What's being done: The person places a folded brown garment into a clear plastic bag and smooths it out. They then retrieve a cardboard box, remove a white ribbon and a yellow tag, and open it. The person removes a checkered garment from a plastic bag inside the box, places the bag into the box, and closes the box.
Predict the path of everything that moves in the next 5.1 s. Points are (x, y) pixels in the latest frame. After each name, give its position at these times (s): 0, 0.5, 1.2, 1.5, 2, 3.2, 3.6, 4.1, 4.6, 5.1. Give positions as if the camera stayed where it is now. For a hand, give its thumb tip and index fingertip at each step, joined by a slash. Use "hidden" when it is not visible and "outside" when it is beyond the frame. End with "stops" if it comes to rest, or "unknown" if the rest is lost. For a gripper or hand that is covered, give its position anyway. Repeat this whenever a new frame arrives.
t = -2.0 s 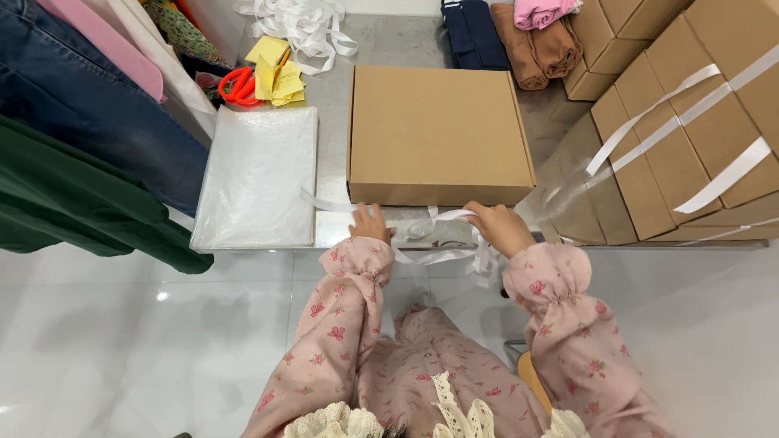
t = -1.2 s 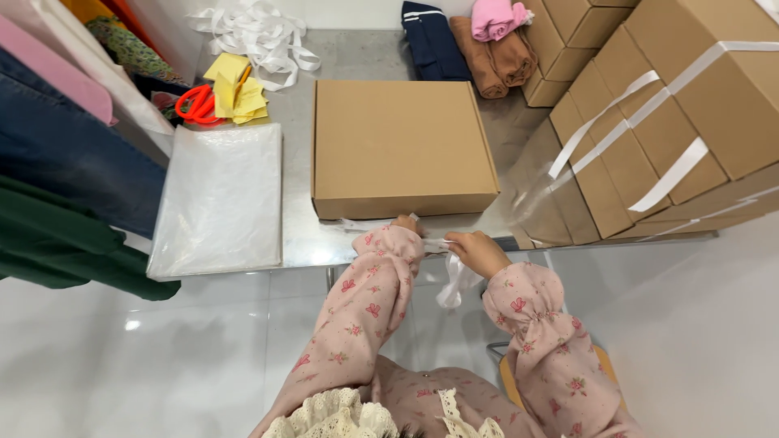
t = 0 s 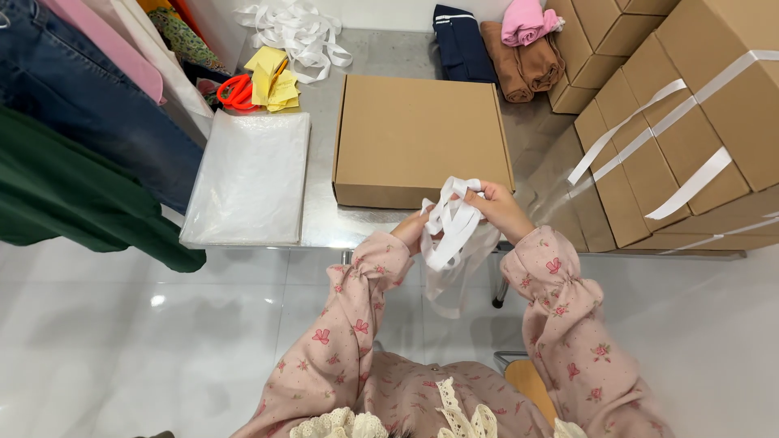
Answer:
white ribbon: (453, 231) (420, 187) (369, 110) (356, 67) outside (302, 1) hidden hidden hidden hidden
left hand: (444, 206)/(445, 205) (431, 186)/(434, 158) (374, 85)/(377, 89) (360, 53)/(365, 50) outside (304, 14)/outside (302, 52)/(292, 33) (344, 143)/(340, 158) (343, 168)/(336, 169) (365, 186)/(372, 196)
right hand: (458, 190)/(455, 196) (406, 139)/(405, 143) (381, 78)/(382, 73) (377, 45)/(373, 37) (392, 54)/(392, 56) (435, 71)/(434, 72) (490, 143)/(514, 128) (520, 166)/(523, 190) (499, 178)/(496, 209) (491, 183)/(479, 200)

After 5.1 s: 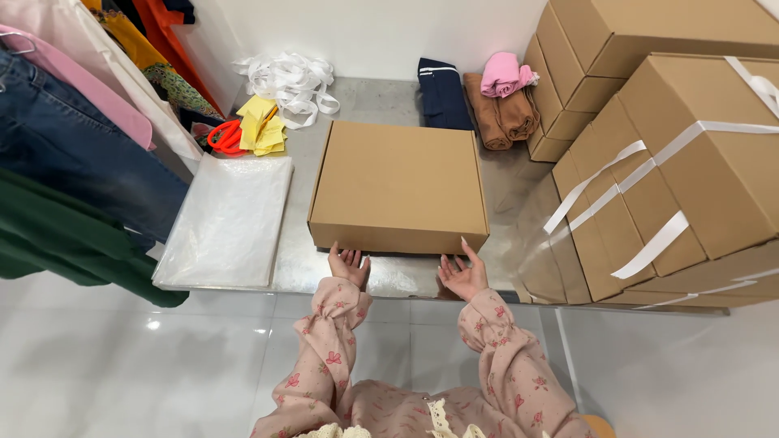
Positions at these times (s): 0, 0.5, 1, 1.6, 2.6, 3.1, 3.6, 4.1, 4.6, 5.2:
cardboard box with hinged lid: (399, 187) (408, 187) (420, 180) (426, 135) (411, 122) stops
clear plastic zip bag: hidden hidden (414, 206) (414, 206) (414, 206) (414, 206) (408, 208) (414, 213) (418, 154) (409, 183)
rolled black-and-white checkered garment: hidden hidden (415, 211) (415, 211) (415, 211) (415, 211) (410, 209) (415, 214) (412, 146) (406, 156)
left hand: (337, 239)/(346, 247) (359, 235)/(358, 239) (363, 191)/(365, 192) (388, 79)/(389, 78) (360, 76)/(366, 73) (342, 156)/(348, 159) (369, 191)/(352, 184) (375, 200)/(347, 196) (363, 151)/(359, 144) (372, 147)/(367, 142)
right hand: (464, 241)/(456, 255) (473, 242)/(470, 246) (489, 179)/(492, 182) (516, 81)/(521, 77) (528, 109)/(524, 104) (499, 164)/(496, 176) (451, 213)/(474, 198) (449, 194)/(473, 209) (477, 166)/(482, 157) (441, 220)/(452, 173)

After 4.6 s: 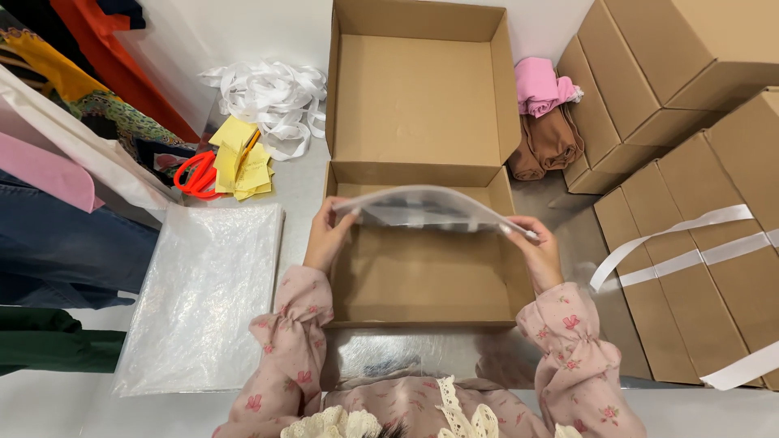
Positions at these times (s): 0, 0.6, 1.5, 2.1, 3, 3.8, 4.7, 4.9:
clear plastic zip bag: (428, 211) (417, 244) (419, 252) (414, 254) (430, 252) (407, 251) (426, 251) (424, 254)
rolled black-and-white checkered garment: (424, 218) (417, 236) stops
left hand: (360, 215)/(354, 206) (371, 209)/(364, 201) (440, 244)/(441, 226) (501, 243)/(495, 244) (364, 207)/(363, 193) (503, 237)/(505, 224) (388, 248)/(386, 243) (388, 228)/(398, 230)
right hand: (503, 228)/(508, 216) (457, 288)/(470, 231) (512, 235)/(497, 239) (515, 242)/(508, 249) (532, 219)/(526, 224) (518, 226)/(513, 230) (506, 216)/(524, 205) (425, 231)/(414, 224)

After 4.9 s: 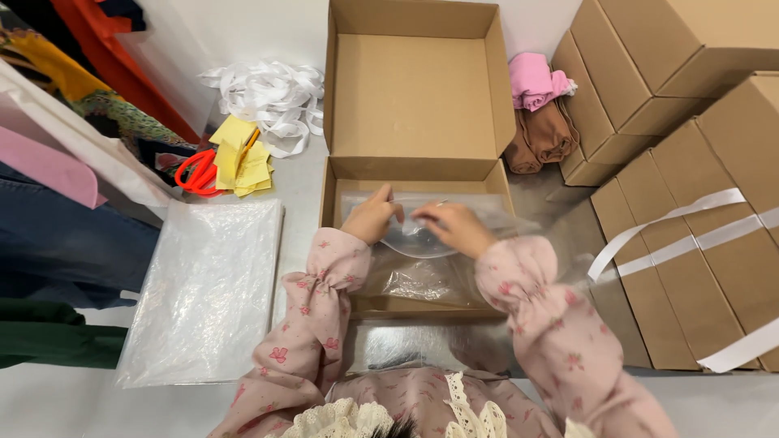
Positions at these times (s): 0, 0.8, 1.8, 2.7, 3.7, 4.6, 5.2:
clear plastic zip bag: (422, 247) (429, 232) (410, 236) (425, 195) (436, 205) (428, 202) (422, 207)
rolled black-and-white checkered garment: (416, 229) (416, 229) (398, 246) (496, 186) (573, 254) (550, 248) (538, 265)
left hand: (387, 221)/(396, 223) (370, 199)/(388, 177) (346, 183)/(352, 175) (323, 179)/(331, 186) (335, 195)/(328, 189) (378, 215)/(336, 208) (331, 215)/(339, 218)
right hand: (423, 223)/(412, 216) (421, 220)/(424, 216) (400, 256)/(401, 232) (511, 174)/(493, 179) (565, 233)/(584, 228) (534, 249)/(540, 232) (540, 228)/(543, 223)

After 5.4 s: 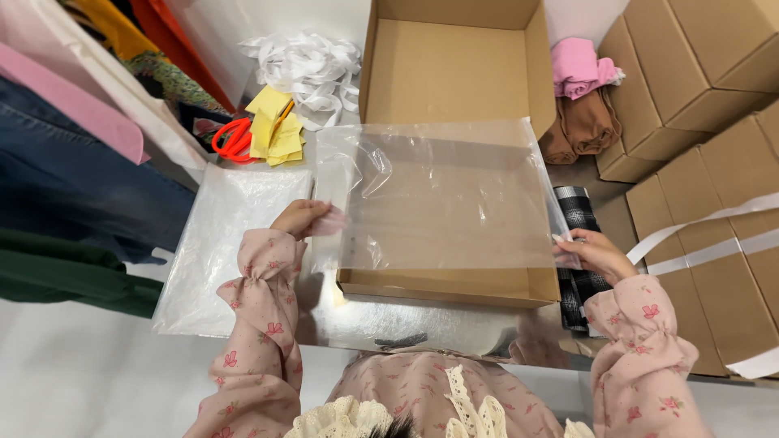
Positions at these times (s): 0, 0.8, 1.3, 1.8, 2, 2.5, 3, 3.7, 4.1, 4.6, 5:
clear plastic zip bag: (438, 196) (438, 190) (432, 195) (434, 212) (440, 211) (441, 209) (444, 203) (443, 208) (437, 203) (442, 202) (445, 200)
left hand: (328, 202)/(334, 211) (320, 198)/(317, 207) (332, 156)/(330, 161) (327, 140)/(324, 150) (329, 131)/(327, 134) (338, 119)/(334, 123) (354, 147)/(327, 126) (504, 144)/(502, 140) (493, 144)/(491, 153) (499, 136)/(497, 146) (516, 138)/(513, 149)
right hand: (555, 239)/(556, 239) (558, 220)/(560, 223) (537, 185)/(543, 182) (544, 178)/(550, 176) (536, 156)/(548, 147) (542, 152)/(558, 143) (544, 170)/(549, 163) (511, 176)/(518, 148) (496, 143)/(497, 147) (501, 147)/(508, 151) (512, 142)/(513, 154)

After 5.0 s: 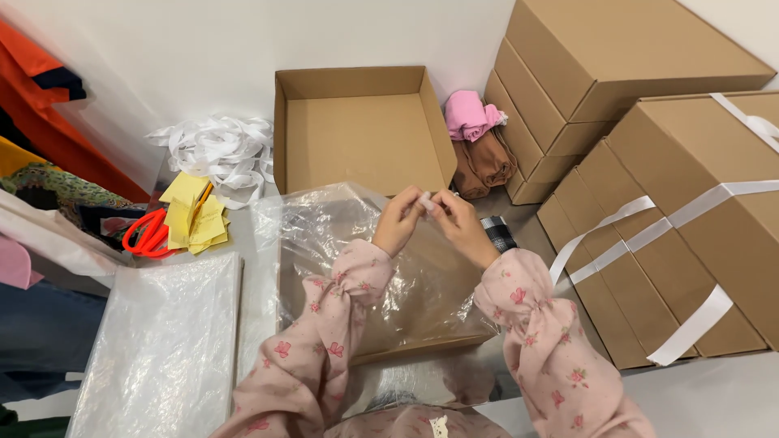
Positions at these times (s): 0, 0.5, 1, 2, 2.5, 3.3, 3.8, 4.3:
clear plastic zip bag: (377, 268) (388, 268) (374, 264) (366, 258) (366, 262) (377, 267) (383, 263) (394, 245)
left hand: (429, 197)/(429, 207) (360, 175)/(366, 179) (356, 186)/(361, 191) (328, 256)/(311, 257) (340, 257)/(312, 263) (346, 250)/(328, 252) (339, 247)/(328, 249) (354, 248)/(351, 257)
right hand: (425, 204)/(429, 213) (445, 244)/(458, 249) (487, 282)/(491, 255) (347, 283)/(350, 258) (338, 302)/(333, 279) (407, 227)/(407, 231) (410, 231)/(421, 237) (429, 227)/(430, 229)

